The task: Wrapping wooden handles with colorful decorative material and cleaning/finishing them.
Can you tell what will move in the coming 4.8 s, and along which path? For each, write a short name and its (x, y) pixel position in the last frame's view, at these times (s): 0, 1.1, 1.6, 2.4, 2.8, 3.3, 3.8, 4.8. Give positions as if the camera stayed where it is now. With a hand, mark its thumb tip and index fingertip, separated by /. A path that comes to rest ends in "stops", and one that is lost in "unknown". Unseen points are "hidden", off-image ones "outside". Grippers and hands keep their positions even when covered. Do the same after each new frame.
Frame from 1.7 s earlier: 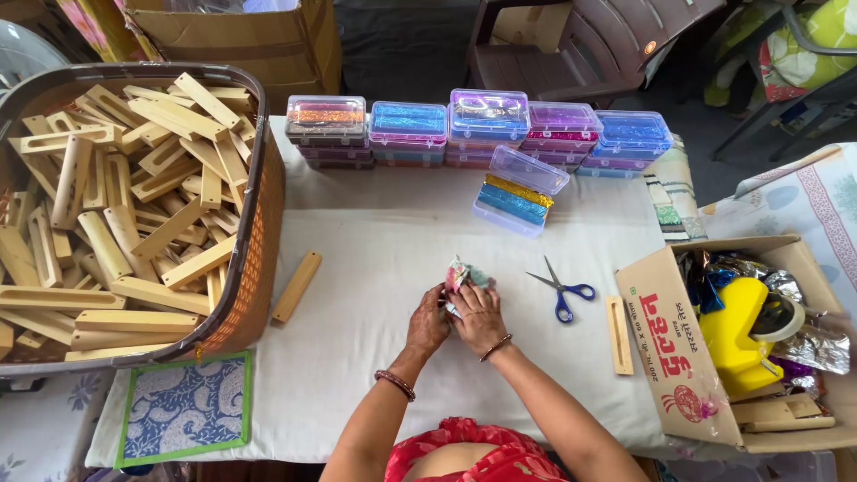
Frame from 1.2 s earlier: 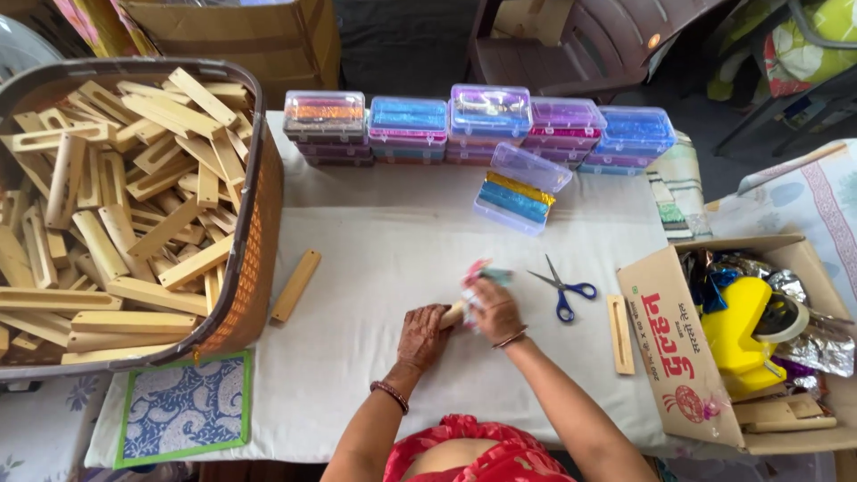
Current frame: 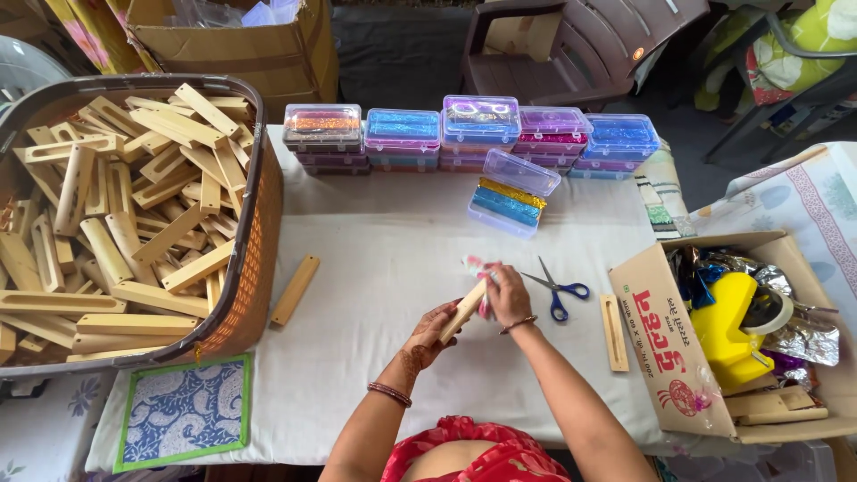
floral cloth rag: (482, 278) (451, 302) (482, 284) (487, 312) (466, 302) (455, 296) (498, 295) (495, 283)
slotted wooden handle: (463, 311) (453, 287) (468, 295) (444, 291) (444, 291) (444, 291) (444, 291) (457, 297)
slotted wooden handle: hidden (469, 288) (466, 294) (461, 303) (473, 298) (457, 280) (460, 302) (462, 308)
left hand: (454, 308)/(464, 303) (441, 291)/(457, 295) (463, 297)/(471, 299) (460, 316)/(459, 295) (459, 300)/(470, 295) (437, 278)/(455, 283) (470, 310)/(454, 294) (439, 333)/(437, 311)
right hand: (478, 279)/(483, 265) (444, 324)/(449, 300) (480, 286)/(488, 269) (489, 331)/(483, 307) (461, 335)/(461, 304) (454, 319)/(452, 295) (503, 299)/(501, 283) (496, 282)/(492, 267)

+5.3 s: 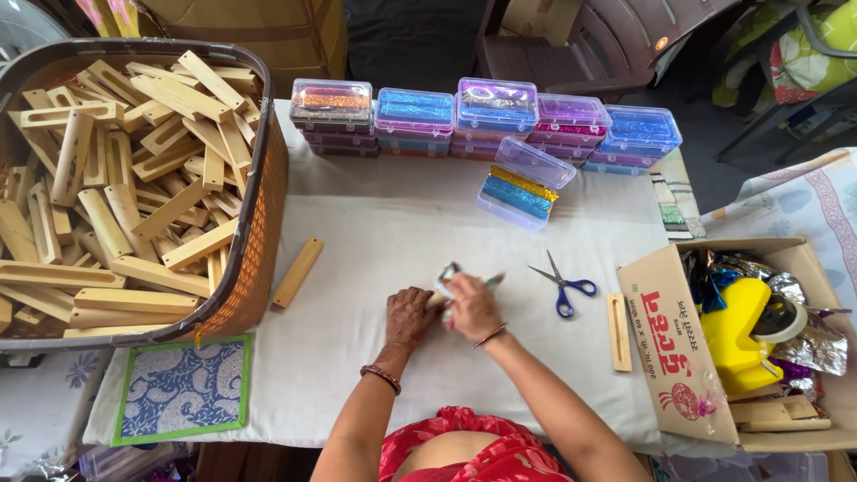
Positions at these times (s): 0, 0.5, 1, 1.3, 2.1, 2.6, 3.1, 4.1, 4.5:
floral cloth rag: (453, 285) (497, 277) (464, 280) (479, 276) (492, 282) (473, 278) (444, 294) (492, 272) (448, 272)
slotted wooden handle: (438, 300) (456, 287) (443, 296) (445, 293) (466, 285) (450, 304) (440, 314) (461, 284) (457, 287)
slotted wooden handle: (441, 307) (461, 295) (444, 305) (449, 302) (469, 290) (452, 312) (441, 322) (461, 295) (458, 297)
left hand: (437, 309)/(430, 292) (442, 310)/(434, 291) (439, 314)/(436, 292) (440, 315)/(426, 274) (455, 299)/(452, 281) (437, 299)/(448, 301) (436, 296)/(446, 305) (441, 308)/(435, 289) (432, 311)/(430, 294)
right hand: (452, 300)/(443, 281) (503, 278)/(491, 261) (456, 290)/(460, 265) (476, 273)/(483, 260) (498, 269)/(501, 259) (467, 291)/(468, 271) (436, 313)/(437, 291) (500, 270)/(504, 255) (438, 299)/(442, 278)

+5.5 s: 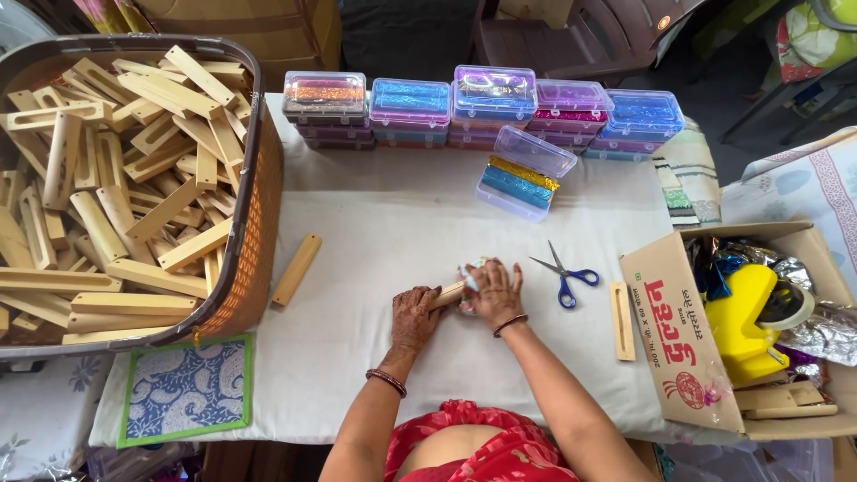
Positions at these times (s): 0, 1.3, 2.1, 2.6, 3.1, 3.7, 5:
floral cloth rag: (473, 277) (499, 278) (485, 292) (482, 258) (451, 275) (465, 318) (444, 283)
slotted wooden handle: (449, 292) (476, 280) (453, 291) (453, 317) (441, 318) (444, 280) (464, 281)
slotted wooden handle: (451, 299) (479, 285) (453, 296) (458, 321) (447, 322) (438, 284) (467, 288)
left hand: (444, 308)/(438, 290) (462, 295)/(456, 284) (430, 278)/(420, 278) (455, 283)/(465, 277) (451, 283)/(462, 280) (443, 271)/(419, 244) (436, 310)/(430, 295)
right hand: (466, 288)/(468, 265) (500, 273)/(501, 259) (481, 277)/(480, 274) (467, 261)/(474, 231) (448, 286)/(444, 269) (460, 308)/(463, 283) (438, 302)/(435, 276)

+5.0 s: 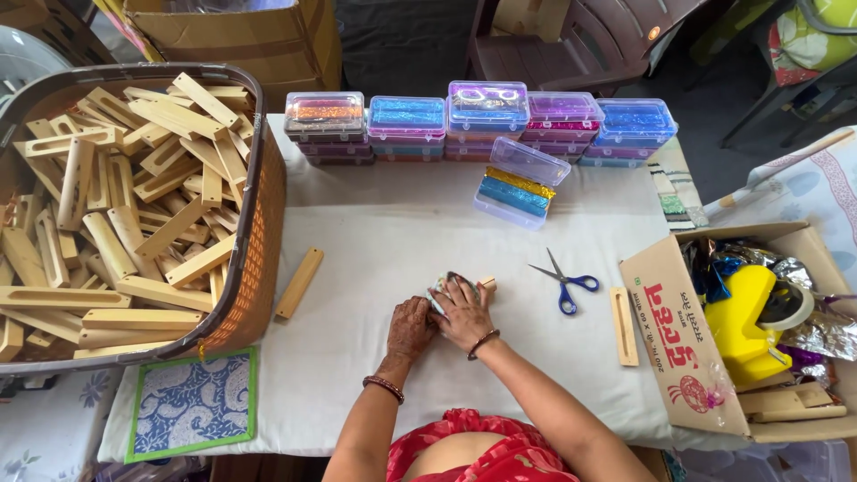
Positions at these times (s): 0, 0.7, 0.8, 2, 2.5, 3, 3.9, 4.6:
floral cloth rag: (443, 295) (450, 296) (459, 292) (526, 282) stops
blue and silver foil sheet: (719, 269) (719, 269) (719, 269) (719, 269) (733, 262) (731, 256) (628, 232) (424, 298)
left hand: (437, 322)/(430, 308) (438, 323)/(432, 304) (440, 321)/(434, 305) (444, 315)/(436, 296) (444, 317)/(435, 297) (444, 316)/(434, 296) (468, 305)/(452, 285) (401, 297)/(404, 279)
right hand: (439, 314)/(436, 288) (446, 319)/(442, 286) (455, 315)/(450, 281) (705, 276)/(718, 263) (722, 279)/(735, 265) (722, 256)/(744, 249) (605, 258)/(614, 251) (472, 320)/(457, 281)

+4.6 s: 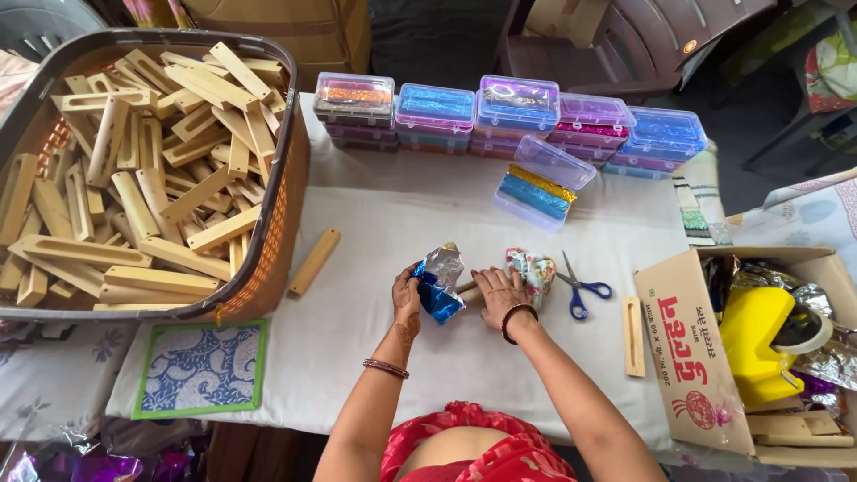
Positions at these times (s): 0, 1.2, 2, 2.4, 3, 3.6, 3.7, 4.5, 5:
slotted wooden handle: (467, 289) (484, 284) (484, 274) (479, 273) (483, 271) (455, 281) (457, 284) (449, 294) (456, 295)
slotted wooden handle: (470, 297) (478, 288) (480, 278) (475, 277) (479, 275) (452, 286) (454, 289) (449, 302) (454, 302)
blue and silver foil sheet: (439, 283) (467, 292) (479, 297) (474, 299) (480, 294) (475, 274) (466, 271) (448, 271) (450, 270)
left hand: (416, 279)/(420, 263) (446, 287)/(442, 282) (460, 307)/(464, 304) (444, 313)/(446, 311) (465, 303)/(473, 283) (478, 324)/(459, 278) (471, 319)/(448, 278) (438, 309)/(437, 285) (432, 300)/(439, 285)
right hand: (486, 308)/(474, 268) (483, 300)/(488, 287) (486, 296)/(493, 284) (483, 292)/(491, 279) (485, 291)/(494, 281) (468, 298)/(471, 279) (468, 304)/(471, 285) (461, 312)/(461, 285) (462, 329)/(472, 306)

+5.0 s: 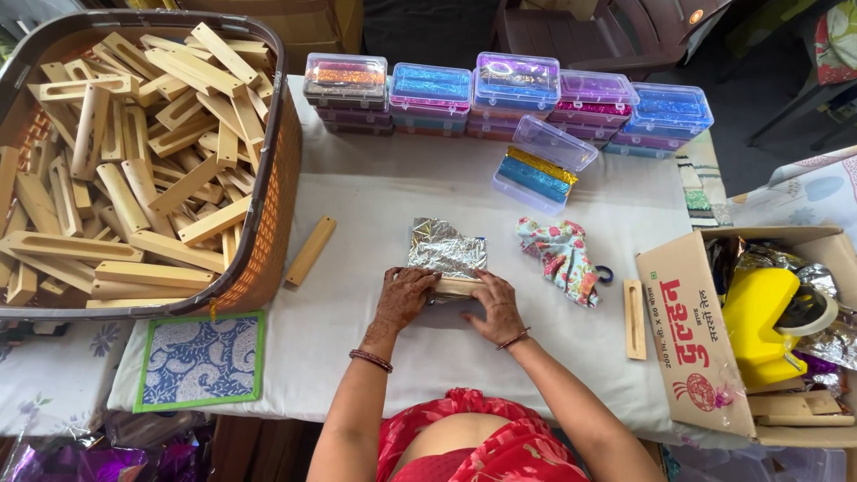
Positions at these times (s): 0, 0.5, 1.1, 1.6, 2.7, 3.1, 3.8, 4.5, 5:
blue and silver foil sheet: (447, 258) (446, 258) (445, 264) (440, 268) (439, 266) (440, 268) (441, 265) (443, 270) (435, 273)
left hand: (430, 290)/(437, 274) (439, 282)/(438, 277) (439, 281)/(437, 281) (423, 285)/(418, 275) (446, 304)/(444, 293) (419, 298)/(400, 281) (446, 296)/(442, 279) (443, 286)/(436, 277) (439, 292)/(435, 278)
right hand: (461, 318)/(471, 294) (474, 280)/(482, 275) (460, 295)/(448, 281) (464, 291)/(449, 279) (459, 290)/(446, 277) (461, 290)/(447, 277) (458, 292)/(449, 273) (461, 299)/(455, 280) (466, 291)/(457, 272)

